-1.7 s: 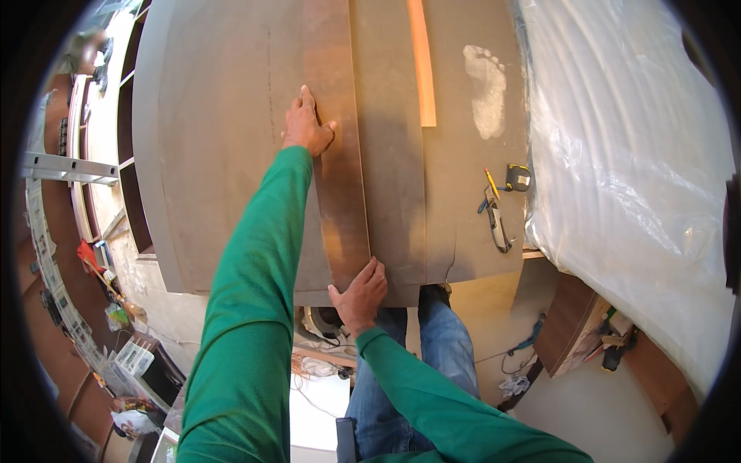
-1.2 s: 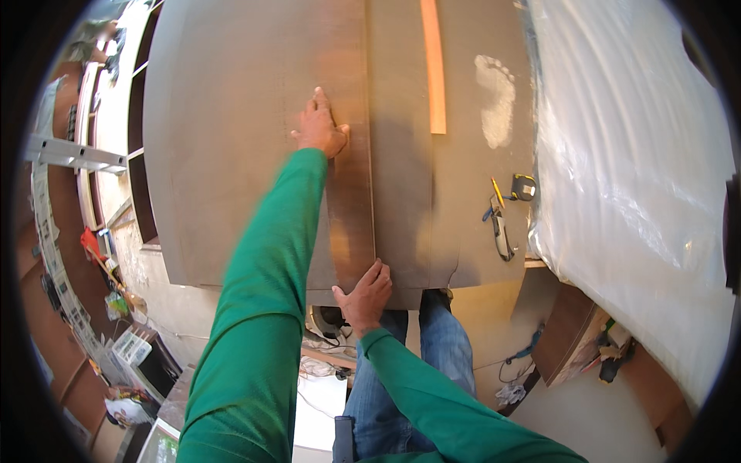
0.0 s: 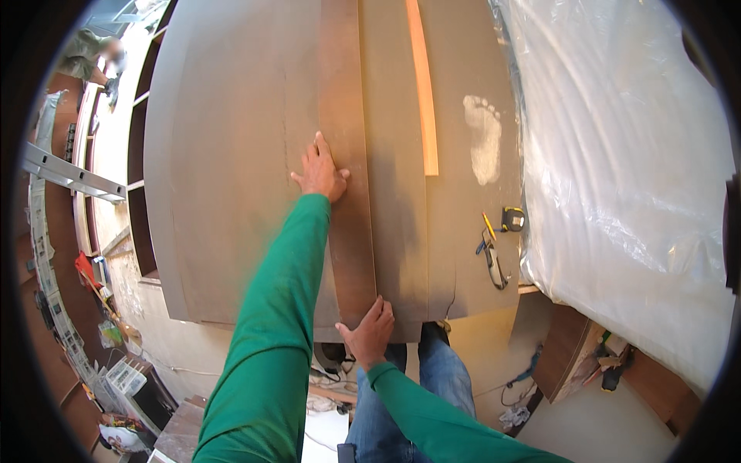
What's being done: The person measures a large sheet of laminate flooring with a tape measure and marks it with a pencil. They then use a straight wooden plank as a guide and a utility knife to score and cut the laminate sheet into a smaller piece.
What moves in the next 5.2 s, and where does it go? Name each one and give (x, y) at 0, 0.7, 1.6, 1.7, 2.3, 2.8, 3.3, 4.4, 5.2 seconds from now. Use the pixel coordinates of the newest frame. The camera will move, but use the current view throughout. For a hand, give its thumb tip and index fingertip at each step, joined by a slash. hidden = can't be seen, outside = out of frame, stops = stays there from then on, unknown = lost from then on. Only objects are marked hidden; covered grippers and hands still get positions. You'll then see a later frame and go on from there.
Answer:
wide brown wooden plank: (346, 154) (341, 146) (344, 148) (344, 148) (345, 142) (344, 144) (342, 152) (329, 151) (322, 149)
left hand: (343, 175)/(317, 135) (347, 105)/(306, 87) (360, 101)/(316, 87) (359, 101)/(316, 87) (365, 101)/(313, 85) (339, 111)/(319, 90) (341, 129)/(320, 86) (332, 127)/(316, 93) (326, 126)/(314, 94)
right hand: (341, 324)/(381, 298) (340, 325)/(380, 300) (340, 326)/(380, 301) (340, 326)/(381, 301) (339, 326)/(380, 302) (341, 326)/(381, 300) (343, 327)/(380, 299) (497, 274)/(502, 258) (492, 266)/(504, 258)

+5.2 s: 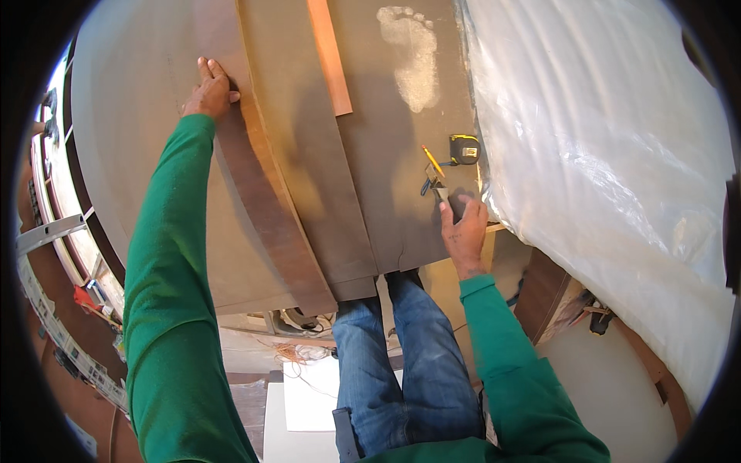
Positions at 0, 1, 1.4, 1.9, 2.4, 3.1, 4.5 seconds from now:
wide brown wooden plank: (235, 113) (235, 181) stops
black and yellow tape measure: (464, 149) (424, 313) (400, 328) (449, 327) (400, 325) (348, 371) (267, 294)
yellow pencil: (433, 161) (433, 161) (433, 161) (421, 149) (405, 161) hidden hidden
left hand: (233, 88)/(213, 59) (410, 315)/(403, 295) (394, 329)/(394, 313) (452, 341)/(442, 311) (395, 342)/(385, 314) outside/(299, 396) (227, 350)/(229, 324)
right hand: (449, 207)/(463, 196) (420, 328)/(402, 302) (421, 287)/(419, 266) (419, 156)/(422, 148) (412, 169)/(406, 163) (376, 446)/(252, 409) (211, 343)/(216, 290)

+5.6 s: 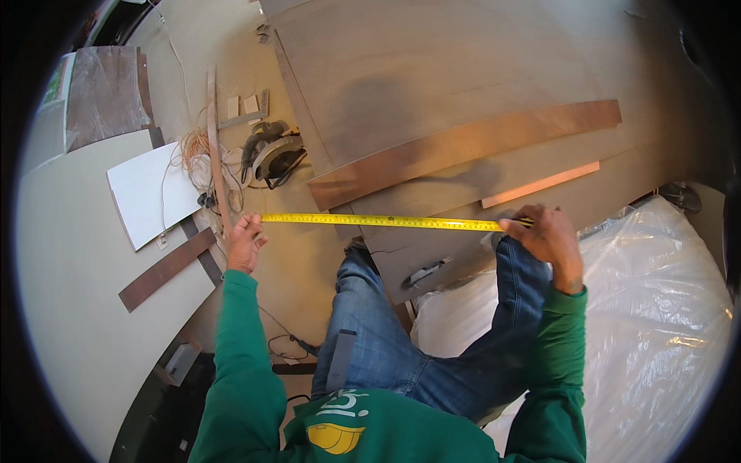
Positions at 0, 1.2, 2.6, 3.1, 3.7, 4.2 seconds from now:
black and yellow tape measure: (527, 222) (636, 165) (598, 142) (598, 139) (601, 142) (593, 142)
left hand: (258, 219)/(259, 217) (326, 214)/(322, 216) (313, 218)/(309, 220) (316, 218)/(310, 221) (326, 216)/(314, 223) (333, 218)/(317, 221)
right hand: (503, 225)/(517, 222) (628, 160)/(636, 159) (588, 143)/(597, 140) (588, 140)/(598, 139) (591, 143)/(599, 141) (582, 144)/(590, 141)

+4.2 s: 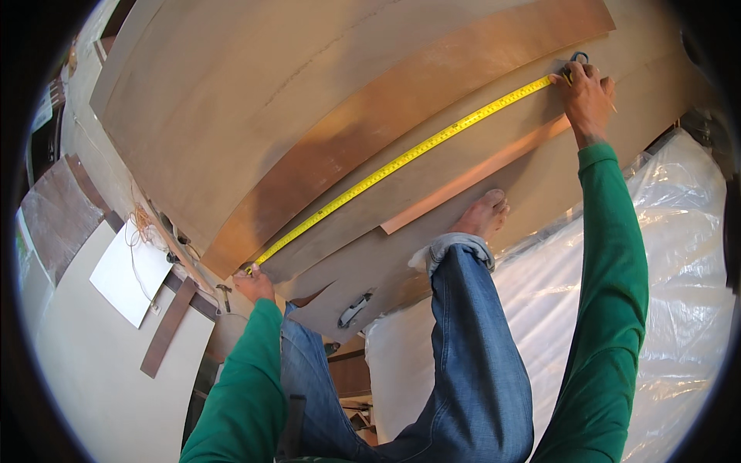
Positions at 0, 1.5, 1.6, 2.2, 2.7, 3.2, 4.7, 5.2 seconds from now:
black and yellow tape measure: (572, 71) (560, 75) (559, 77) (562, 76) (558, 75) (563, 75) (586, 60) (580, 58)
yellow pencil: (609, 103) (601, 110) (603, 111) (602, 111) (600, 109) (601, 111) (627, 93) (623, 91)
left hand: (254, 263)/(242, 271) (255, 264)/(241, 272) (256, 262)/(242, 270) (258, 262)/(241, 269) (258, 262)/(240, 271) (261, 258)/(240, 268) (259, 249)/(248, 271) (257, 251)/(247, 274)
right hand: (555, 75)/(570, 66) (549, 77)/(563, 70) (551, 78)/(564, 71) (549, 79)/(563, 74) (548, 78)/(562, 72) (547, 78)/(561, 74) (580, 66)/(589, 60) (575, 65)/(585, 58)

